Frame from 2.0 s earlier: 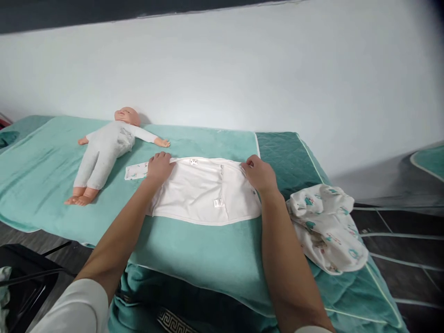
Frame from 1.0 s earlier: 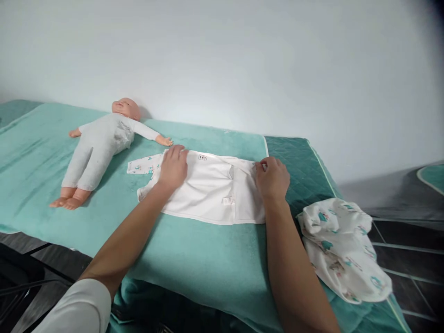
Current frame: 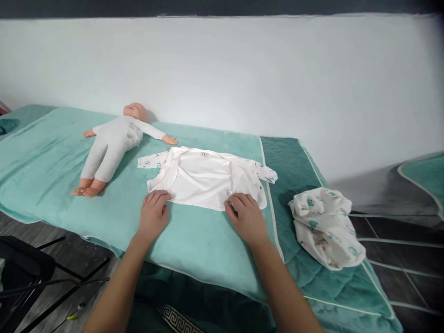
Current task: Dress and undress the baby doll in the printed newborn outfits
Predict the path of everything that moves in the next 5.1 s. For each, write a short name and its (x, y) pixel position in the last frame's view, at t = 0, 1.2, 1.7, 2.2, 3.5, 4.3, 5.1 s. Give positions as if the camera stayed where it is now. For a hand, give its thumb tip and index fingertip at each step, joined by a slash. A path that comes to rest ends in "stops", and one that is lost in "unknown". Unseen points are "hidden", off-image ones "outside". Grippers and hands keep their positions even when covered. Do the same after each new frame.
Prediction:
baby doll with white cloth body: (116, 138) (116, 138) (116, 138) hidden (205, 170) (218, 175) (224, 179)
left hand: (162, 205)/(173, 198) (132, 188)/(139, 187) (101, 147)/(104, 148) unknown
right hand: (226, 202)/(225, 203) (228, 199)/(219, 199) (146, 131)/(150, 129) unknown

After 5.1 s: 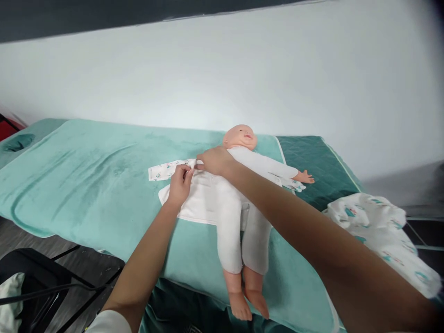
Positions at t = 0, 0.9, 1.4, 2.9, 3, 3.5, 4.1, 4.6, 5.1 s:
baby doll with white cloth body: (242, 187) (239, 185) (231, 182) (217, 188) (217, 186) (206, 184) (202, 185) (199, 188) (200, 190)
white printed baby jacket: (221, 191) (226, 193) (229, 190) (225, 195) (225, 193) (236, 196) (230, 191) (233, 185) (232, 188)
left hand: (191, 169)/(189, 171) (193, 169)/(194, 168) (201, 156)/(202, 160) (206, 156)/(209, 156) (211, 157)/(215, 154) (257, 167)/(264, 158) (240, 162)/(250, 160) (234, 163)/(241, 161) (244, 165)/(251, 156)
right hand: (195, 166)/(202, 163) (266, 170)/(270, 165) unknown

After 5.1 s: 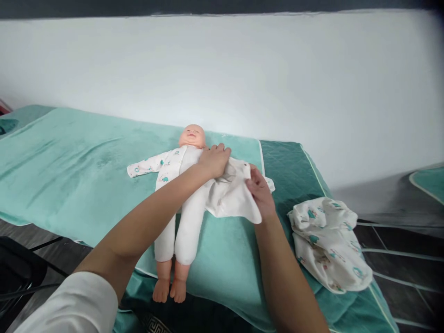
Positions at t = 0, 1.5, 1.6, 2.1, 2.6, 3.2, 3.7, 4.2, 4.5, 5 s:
baby doll with white cloth body: (182, 187) (190, 188) (190, 188) (190, 188) (193, 185) (194, 173) (199, 162) (196, 161) stops
white printed baby jacket: (205, 185) (190, 179) (190, 179) (187, 180) (193, 177) (195, 167) (201, 155) stops
white printed baby pants: (329, 243) (329, 243) (329, 243) (329, 243) (329, 243) (329, 243) (329, 243) (329, 243) (329, 243) (262, 224)
left hand: (222, 165)/(230, 157) (155, 208)/(156, 212) (154, 210)/(154, 211) (158, 179)/(163, 177) (174, 165)/(178, 162) (178, 153)/(184, 154) (176, 143)/(182, 142) (147, 149)/(137, 146) (168, 172)/(165, 163) (171, 176)/(172, 172)
right hand: (246, 179)/(242, 166) (216, 210)/(220, 206) (218, 212)/(222, 207) (216, 224)/(208, 208) (217, 180)/(219, 175) (214, 170)/(224, 157) (235, 158)/(233, 155) (262, 174)/(278, 163) (294, 215)/(310, 198) (273, 221)/(275, 217)

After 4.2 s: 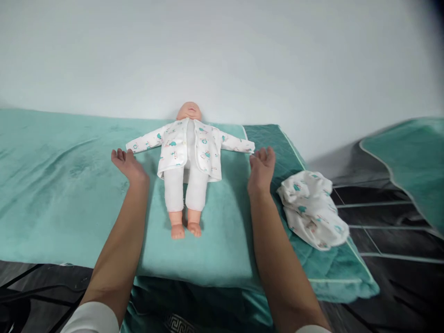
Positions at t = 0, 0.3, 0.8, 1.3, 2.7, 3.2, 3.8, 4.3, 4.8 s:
white printed baby jacket: (189, 148) (189, 148) (189, 148) (184, 147) (170, 175) stops
white printed baby pants: (312, 209) (312, 209) (259, 207) (248, 216) (245, 216) (253, 236) hidden hidden hidden
left hand: (130, 149)/(116, 146) (158, 170)/(153, 161) (161, 174)/(161, 170) (163, 162)/(162, 164) unknown
right hand: (250, 159)/(263, 147) (285, 193)/(296, 175) (270, 202)/(270, 198) (203, 182)/(209, 166) (239, 199)/(245, 195) (241, 202)/(243, 191) (191, 230)/(201, 193) (153, 196)/(205, 169) (170, 196)/(209, 188)

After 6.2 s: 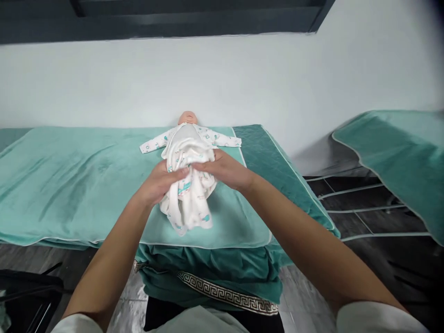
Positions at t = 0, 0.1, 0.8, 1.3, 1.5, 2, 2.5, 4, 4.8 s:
white printed baby pants: (189, 187) (199, 184) (191, 197) (196, 210) (194, 207) (192, 194) (195, 177) (187, 173) (186, 174)
left hand: (192, 173)/(193, 165) (196, 183)/(198, 172) (193, 177)/(193, 175) unknown
right hand: (188, 163)/(185, 163) (198, 144)/(189, 150) (199, 174)/(196, 173) (203, 195)/(202, 194) (205, 192)/(204, 189) (210, 176)/(212, 176) (211, 166)/(212, 167) (187, 170)/(185, 164) (185, 166)/(181, 161)

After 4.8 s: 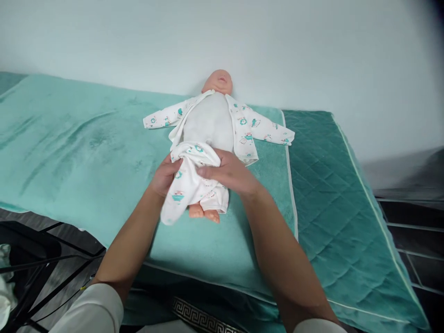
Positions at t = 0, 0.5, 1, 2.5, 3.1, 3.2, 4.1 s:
white printed baby pants: (194, 180) (205, 177) (195, 178) (196, 203) (185, 196) (185, 194) (197, 181)
left hand: (188, 159)/(190, 153) (195, 170)/(201, 169) (185, 153)/(196, 155) (180, 206)/(179, 210) (171, 176)/(170, 174) (171, 172)/(171, 170) (175, 158)/(177, 155)
right hand: (194, 173)/(191, 159) (205, 156)/(202, 152) (195, 178)/(191, 166) (191, 191)/(194, 191) (193, 197)/(191, 188) (193, 196)/(192, 188) (208, 158)/(205, 154)

